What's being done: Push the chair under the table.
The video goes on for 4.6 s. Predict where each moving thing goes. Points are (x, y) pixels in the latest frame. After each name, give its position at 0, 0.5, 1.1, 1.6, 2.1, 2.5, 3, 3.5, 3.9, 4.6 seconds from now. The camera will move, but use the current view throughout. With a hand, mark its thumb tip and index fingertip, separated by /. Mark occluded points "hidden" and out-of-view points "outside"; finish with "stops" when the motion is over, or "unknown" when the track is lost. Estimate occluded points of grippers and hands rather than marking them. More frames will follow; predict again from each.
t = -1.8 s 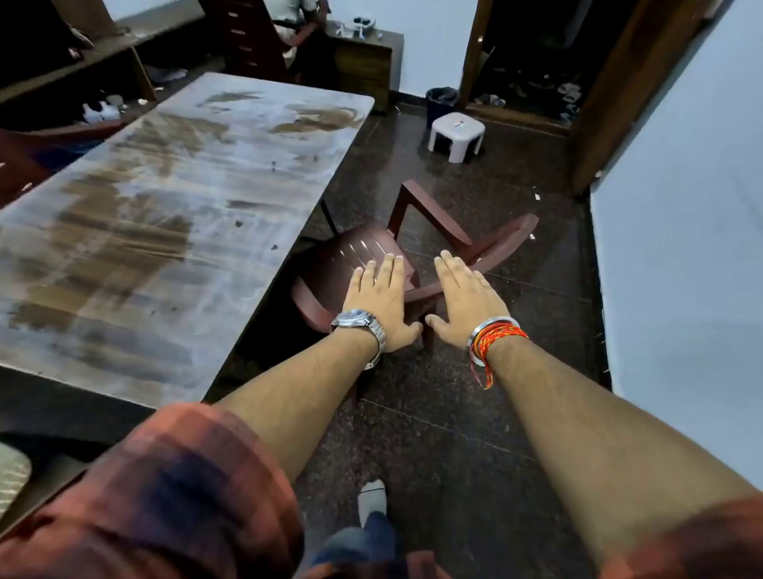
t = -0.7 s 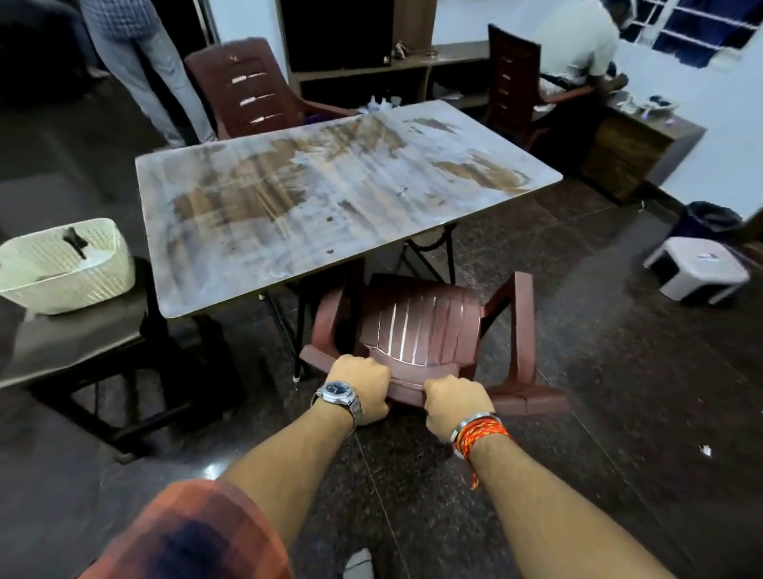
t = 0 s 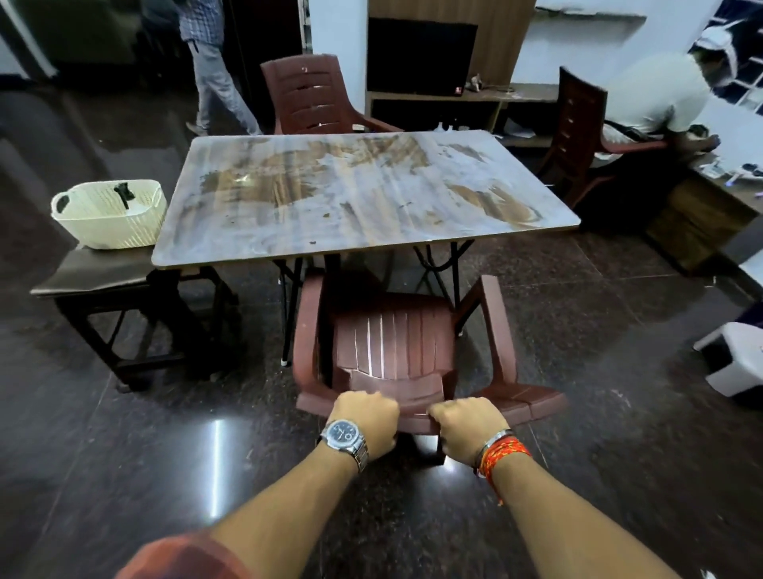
maroon plastic armchair with sticker: (403, 368) (423, 354) (419, 307) (421, 293) (363, 87) stops
left hand: (384, 424)/(378, 411) (417, 405)/(415, 402) (407, 341)/(405, 338) (412, 333)/(403, 323) (486, 253)/(461, 232) (572, 180)/(557, 149) (577, 133)/(560, 111) (561, 112)/(543, 98) (538, 96)/(520, 87) (446, 60)/(430, 52)
right hand: (445, 426)/(437, 416) (475, 403)/(469, 398) (461, 336)/(453, 331) (449, 330)/(448, 318) (498, 251)/(500, 233) (582, 182)/(590, 163) (588, 138)/(595, 121) (572, 115)/(570, 101) (548, 98)/(542, 86) (451, 62)/(444, 51)

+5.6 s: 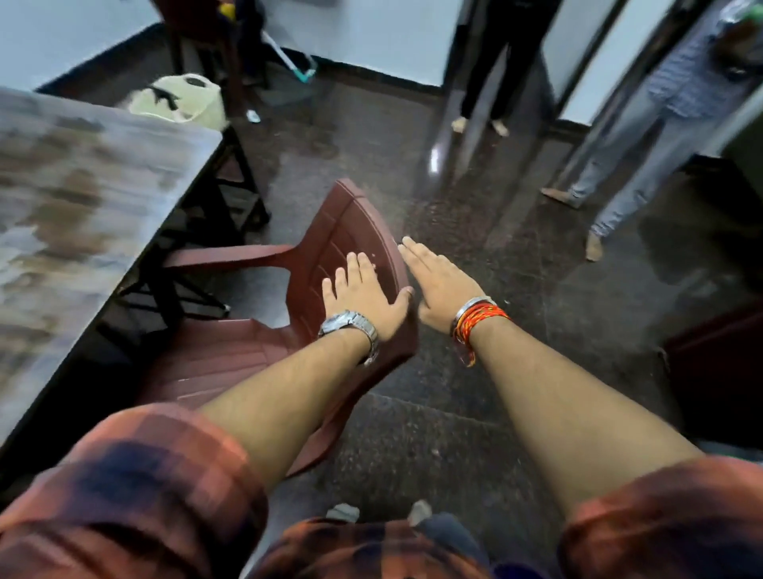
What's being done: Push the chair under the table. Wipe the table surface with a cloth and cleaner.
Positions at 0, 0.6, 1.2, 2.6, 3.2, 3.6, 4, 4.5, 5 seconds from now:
maroon plastic armchair: (292, 334) (292, 334) (294, 340) (208, 379) (172, 377) (165, 381) (156, 446) stops
left hand: (405, 287)/(357, 252) (417, 269)/(353, 264) (395, 282)/(378, 286) (295, 374)/(282, 371) (245, 366)/(234, 363) (260, 355)/(237, 355) (263, 217)/(211, 208) (245, 95)/(199, 75) (209, 65)/(165, 48)
right hand: (423, 296)/(403, 245) (404, 244)/(356, 225) (382, 246)/(353, 244) (308, 308)/(300, 313) (264, 300)/(252, 303) (278, 315)/(248, 309) (256, 196)/(228, 172) (252, 85)/(238, 57) (212, 57)/(199, 35)

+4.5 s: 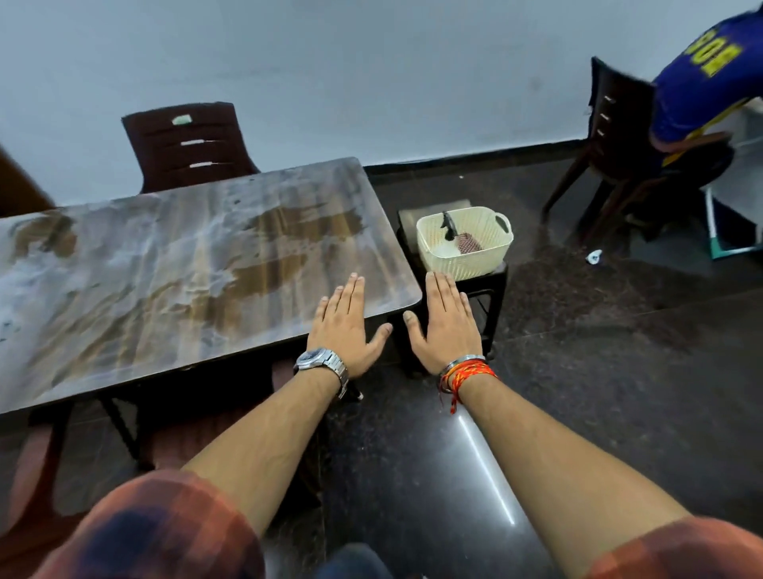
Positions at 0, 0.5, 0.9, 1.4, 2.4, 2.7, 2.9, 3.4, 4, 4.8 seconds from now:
white spray bottle with black nozzle: (447, 239) (447, 239) (447, 239) (450, 245) (449, 208) (417, 207) (388, 230) (331, 248) (282, 249) (239, 255)
red and white checkered cloth: (467, 244) (467, 244) (467, 244) (467, 236) (468, 203) (429, 188) (411, 199) (365, 220) (336, 205) (285, 230)
left hand: (387, 320)/(358, 272) (458, 241)/(432, 208) (469, 226)/(438, 202) (459, 246)/(433, 232) (446, 187)/(438, 188) (408, 181)/(404, 177) (378, 190)/(377, 197) (326, 207)/(327, 212) (269, 209)/(275, 217) (228, 214)/(228, 223)
right hand: (410, 313)/(432, 274) (468, 235)/(481, 208) (478, 218)/(484, 201) (466, 245)/(463, 235) (469, 190)/(468, 188) (431, 170)/(429, 165) (411, 179)/(408, 174) (365, 205)/(360, 202) (334, 189)/(326, 183) (262, 241)/(264, 232)

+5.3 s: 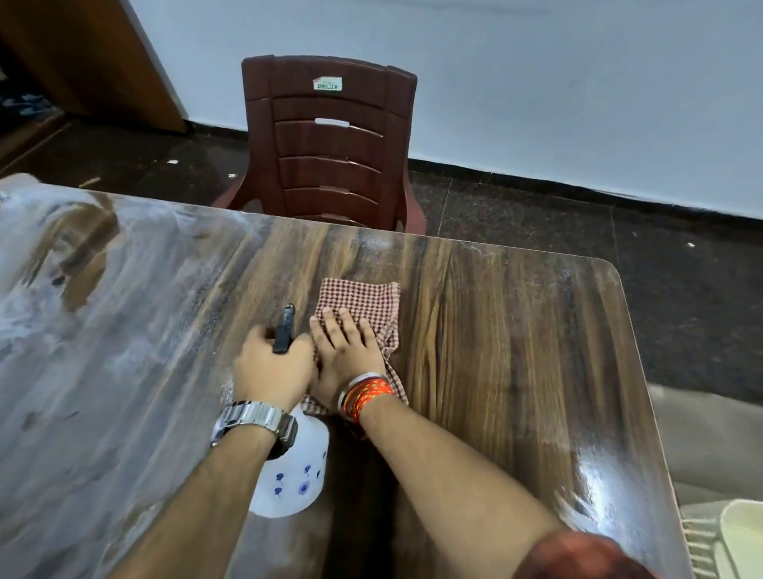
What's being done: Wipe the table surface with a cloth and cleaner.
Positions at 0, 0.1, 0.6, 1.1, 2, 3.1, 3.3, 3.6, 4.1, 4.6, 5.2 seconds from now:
white spray bottle with black nozzle: (287, 442) (284, 425) (309, 414) (342, 468) outside outside outside outside outside outside outside
red and white checkered cloth: (355, 340) (359, 314) (579, 292) (484, 424) outside outside outside outside outside outside outside
left hand: (301, 335)/(291, 340) (301, 324)/(286, 324) (328, 322)/(313, 318) (368, 367)/(358, 362) outside outside outside outside outside outside outside
right hand: (310, 361)/(317, 317) (315, 331)/(323, 293) (532, 279)/(559, 263) (444, 453)/(449, 394) outside outside outside outside outside outside outside

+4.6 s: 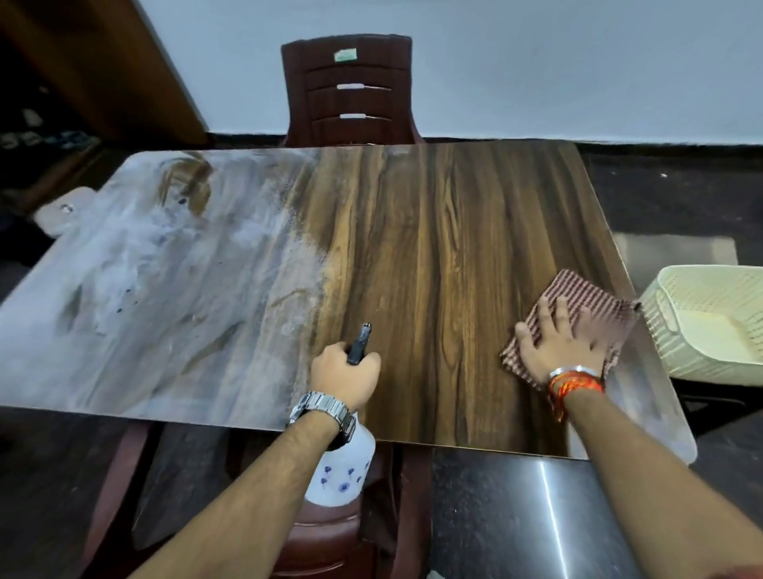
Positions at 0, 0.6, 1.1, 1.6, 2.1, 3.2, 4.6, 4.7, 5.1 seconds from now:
white spray bottle with black nozzle: (342, 444) (91, 488) outside outside outside outside (97, 148) (107, 142) (128, 128)
red and white checkered cloth: (570, 332) (364, 391) (295, 386) (120, 365) outside (57, 313) (135, 185) (145, 178) (166, 206)
left hand: (371, 355)/(362, 371) (113, 380)/(122, 395) (7, 398)/(13, 412) outside outside outside (135, 128)/(131, 133) (143, 125)/(138, 128) (160, 123)/(152, 119)
right hand: (523, 325)/(546, 302) (317, 401)/(339, 363) (252, 377)/(283, 350) (70, 370)/(104, 339) outside (28, 306)/(56, 286) (114, 171)/(134, 159) (131, 162)/(150, 152) (178, 188)/(194, 193)

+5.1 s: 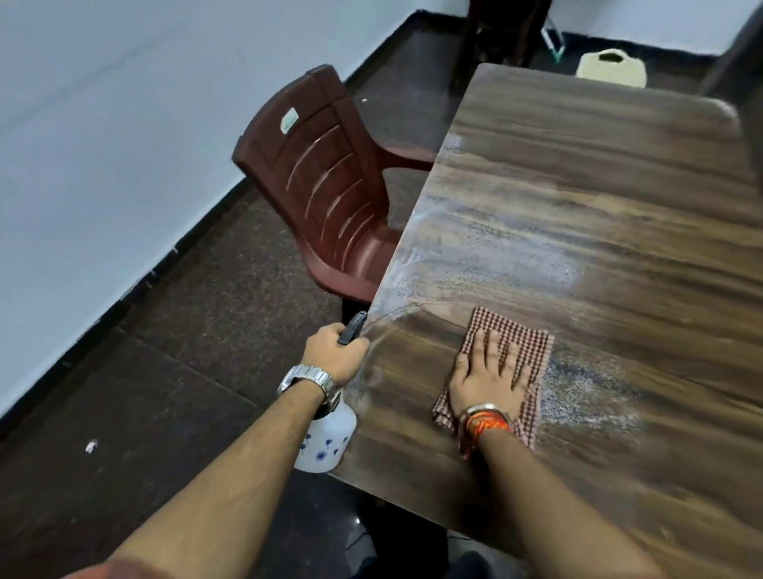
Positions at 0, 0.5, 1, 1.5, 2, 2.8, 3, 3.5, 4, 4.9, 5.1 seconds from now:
white spray bottle with black nozzle: (328, 420) (375, 361) (400, 339) (336, 343) (262, 432) (306, 357) (332, 306) (379, 242) (410, 246) (414, 247) (427, 223)
red and white checkered cloth: (497, 375) (493, 392) (492, 394) (442, 344) (368, 426) (388, 391) (408, 330) (554, 275) (517, 371) (589, 412) (616, 398)
left hand: (363, 342)/(354, 351) (419, 292)/(414, 302) (447, 277)/(435, 288) (375, 270)/(364, 271) (294, 339)/(282, 339) (358, 297)/(347, 298) (384, 259)/(375, 257) (430, 211)/(421, 211) (480, 236)/(476, 236) (484, 243)/(475, 243) (491, 213)/(485, 215)
right hand: (463, 357)/(482, 332) (460, 370)/(478, 348) (457, 372)/(475, 350) (403, 345)/(410, 327) (321, 446)/(325, 408) (340, 389)/(352, 359) (369, 318)/(378, 299) (531, 248)/(551, 236) (491, 347)/(514, 326) (578, 369)/(613, 370) (608, 356)/(645, 367)

